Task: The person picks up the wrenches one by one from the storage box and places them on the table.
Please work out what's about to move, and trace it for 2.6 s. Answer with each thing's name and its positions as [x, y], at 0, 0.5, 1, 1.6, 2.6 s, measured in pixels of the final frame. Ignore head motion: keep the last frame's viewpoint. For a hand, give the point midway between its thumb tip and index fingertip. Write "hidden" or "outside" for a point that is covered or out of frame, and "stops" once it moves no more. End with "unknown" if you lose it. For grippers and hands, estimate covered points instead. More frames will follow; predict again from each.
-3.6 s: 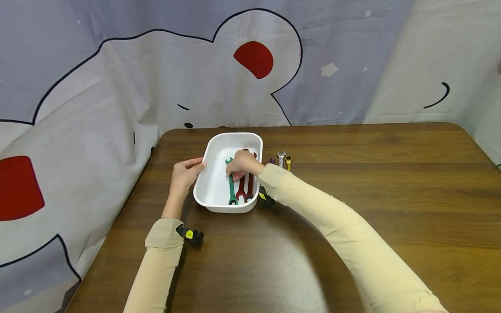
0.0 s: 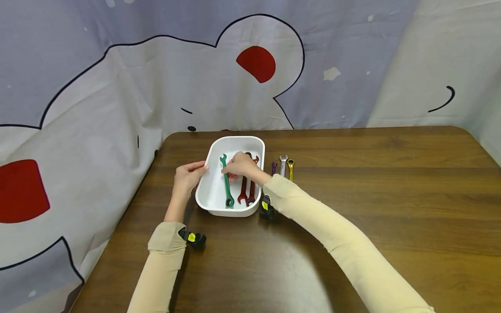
green wrench: [226, 181] [225, 181] [229, 181] [231, 178] [238, 170]
right hand: [223, 172] [221, 174] [223, 174] [226, 170] [233, 160]

